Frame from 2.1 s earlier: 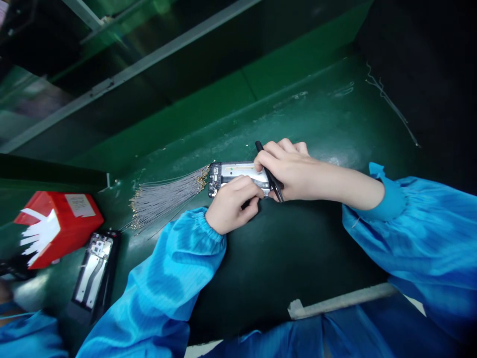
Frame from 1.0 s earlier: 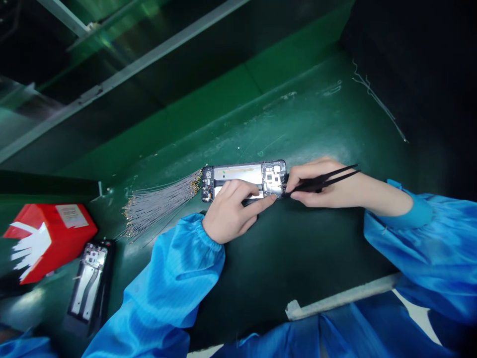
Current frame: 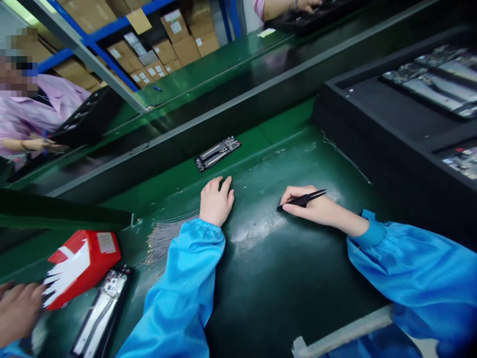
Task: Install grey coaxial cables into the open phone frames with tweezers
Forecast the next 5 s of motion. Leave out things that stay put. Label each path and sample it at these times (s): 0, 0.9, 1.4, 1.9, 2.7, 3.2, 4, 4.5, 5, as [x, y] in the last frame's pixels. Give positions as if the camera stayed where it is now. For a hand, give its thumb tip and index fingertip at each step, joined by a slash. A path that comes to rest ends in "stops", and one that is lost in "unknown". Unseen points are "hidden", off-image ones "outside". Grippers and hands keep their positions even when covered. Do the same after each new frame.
black tweezers: [302, 199] outside [419, 218] [313, 208] [254, 203] [286, 189] [261, 202] stops
open phone frame: hidden outside [376, 194] [282, 196] [286, 219] [272, 208] [271, 202] stops
left hand: [230, 191]/[230, 178] [230, 193]/[229, 179] [216, 213]/[215, 202] [216, 206]/[217, 206] [218, 207]/[218, 207] [216, 206]/[216, 208] [239, 217]/[239, 221] stops
right hand: [281, 208]/[282, 208] outside unknown

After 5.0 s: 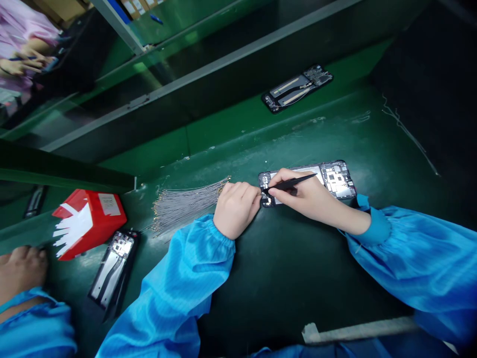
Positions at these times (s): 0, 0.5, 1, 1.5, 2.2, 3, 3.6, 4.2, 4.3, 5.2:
black tweezers: [289, 183] [283, 198] [402, 175] [368, 189] [370, 189] [366, 205] [367, 197] [331, 181] [332, 181] [319, 181]
open phone frame: [307, 184] [307, 184] [307, 184] [290, 183] stops
grey coaxial cable: hidden hidden [282, 222] [306, 213] hidden hidden hidden hidden hidden hidden
left hand: [260, 194]/[258, 198] [260, 195]/[257, 197] [268, 219]/[276, 215] [294, 209]/[291, 209] [306, 203]/[305, 204] [308, 203]/[303, 205] [310, 201]/[302, 204] [307, 194]/[305, 194] [307, 193]/[306, 192] [304, 208]/[313, 203]
right hand: [273, 191]/[270, 191] [268, 197]/[268, 203] [365, 173]/[365, 177] [338, 191]/[330, 183] [337, 198]/[331, 196] [338, 206]/[328, 206] [336, 203]/[329, 203] [319, 193]/[309, 180] stops

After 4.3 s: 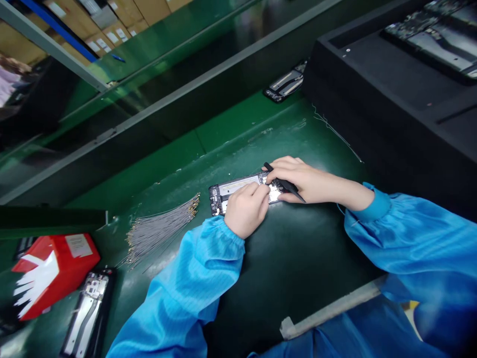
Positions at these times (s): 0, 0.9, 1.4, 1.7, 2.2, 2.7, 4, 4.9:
black tweezers: [285, 182] [276, 183] [279, 181] [278, 182] [275, 182] [271, 180] [267, 183] [289, 166]
left hand: [268, 196]/[269, 195] [267, 210]/[275, 203] [256, 207]/[269, 203] [256, 207]/[269, 204] [255, 207]/[267, 203] [253, 208]/[266, 208] [253, 201]/[258, 203] [252, 206]/[261, 206]
right hand: [278, 195]/[267, 185] [276, 194]/[266, 186] [279, 196]/[266, 184] [279, 195]/[265, 184] [271, 197]/[263, 183] [267, 199]/[261, 183] [262, 196]/[261, 186] [281, 180]/[267, 168]

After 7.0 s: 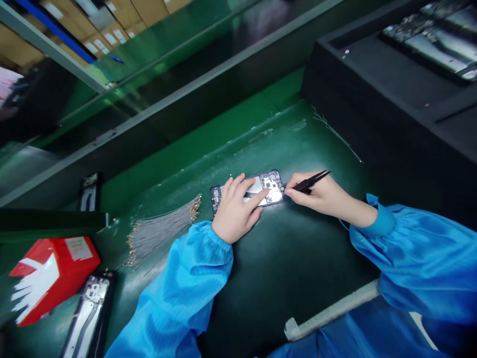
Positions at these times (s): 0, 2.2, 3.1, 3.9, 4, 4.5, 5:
black tweezers: [309, 182] [354, 223] [268, 181] [264, 194] [251, 185] [248, 178] [252, 182]
open phone frame: [247, 193] [211, 113] stops
open phone frame: hidden [306, 187] [256, 196] [264, 187] stops
left hand: [260, 206]/[268, 190] [201, 199]/[204, 200] [231, 208]/[240, 203] [230, 202]/[231, 204] [233, 202]/[233, 204] [235, 198]/[235, 201] [235, 197]/[235, 200]
right hand: [288, 192]/[289, 195] [326, 211]/[328, 200] [258, 177]/[261, 173] [252, 196]/[240, 190] [241, 195]/[235, 196] [241, 193]/[236, 187] [242, 193]/[240, 194]

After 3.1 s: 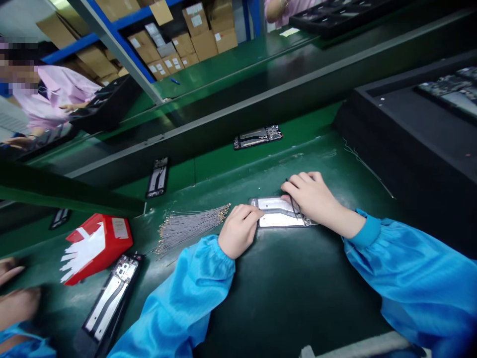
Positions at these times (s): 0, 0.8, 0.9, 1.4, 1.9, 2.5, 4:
black tweezers: [293, 200] [292, 211] [281, 200] [277, 193] [281, 199] [281, 200] [342, 190]
open phone frame: [284, 212] [296, 204] stops
left hand: [257, 219]/[266, 216] [255, 214]/[255, 216] [258, 214]/[257, 216] [261, 211]/[259, 213] [261, 210]/[259, 213] [261, 213]/[260, 214] [263, 231]/[268, 229]
right hand: [284, 194]/[287, 192] [281, 211]/[270, 204] [271, 208]/[264, 208] [269, 206]/[265, 200] [270, 206]/[268, 207] [270, 207]/[267, 209] [332, 195]/[335, 200]

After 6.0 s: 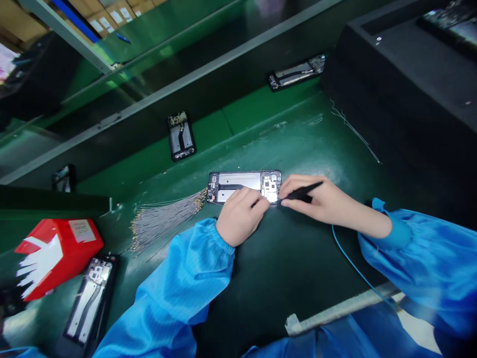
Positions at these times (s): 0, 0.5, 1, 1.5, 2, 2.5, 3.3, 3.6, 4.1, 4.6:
black tweezers: [302, 192] [284, 186] [283, 186] [279, 184] [276, 181] [273, 181] [268, 179] [268, 180] stops
left hand: [267, 205]/[265, 207] [267, 199]/[268, 200] [266, 208]/[277, 204] [266, 211]/[277, 206] [254, 207]/[267, 205] [255, 206]/[268, 205] [252, 205]/[264, 206] [252, 206]/[265, 208] [252, 202]/[259, 203] [251, 201]/[256, 203]
right hand: [284, 203]/[281, 203] [278, 198]/[265, 187] [281, 196]/[266, 186] [280, 196]/[263, 185] [281, 197]/[264, 183] [278, 198]/[263, 183] [268, 199]/[260, 181] [268, 200]/[259, 181] [263, 201]/[260, 184] [264, 197]/[259, 185]

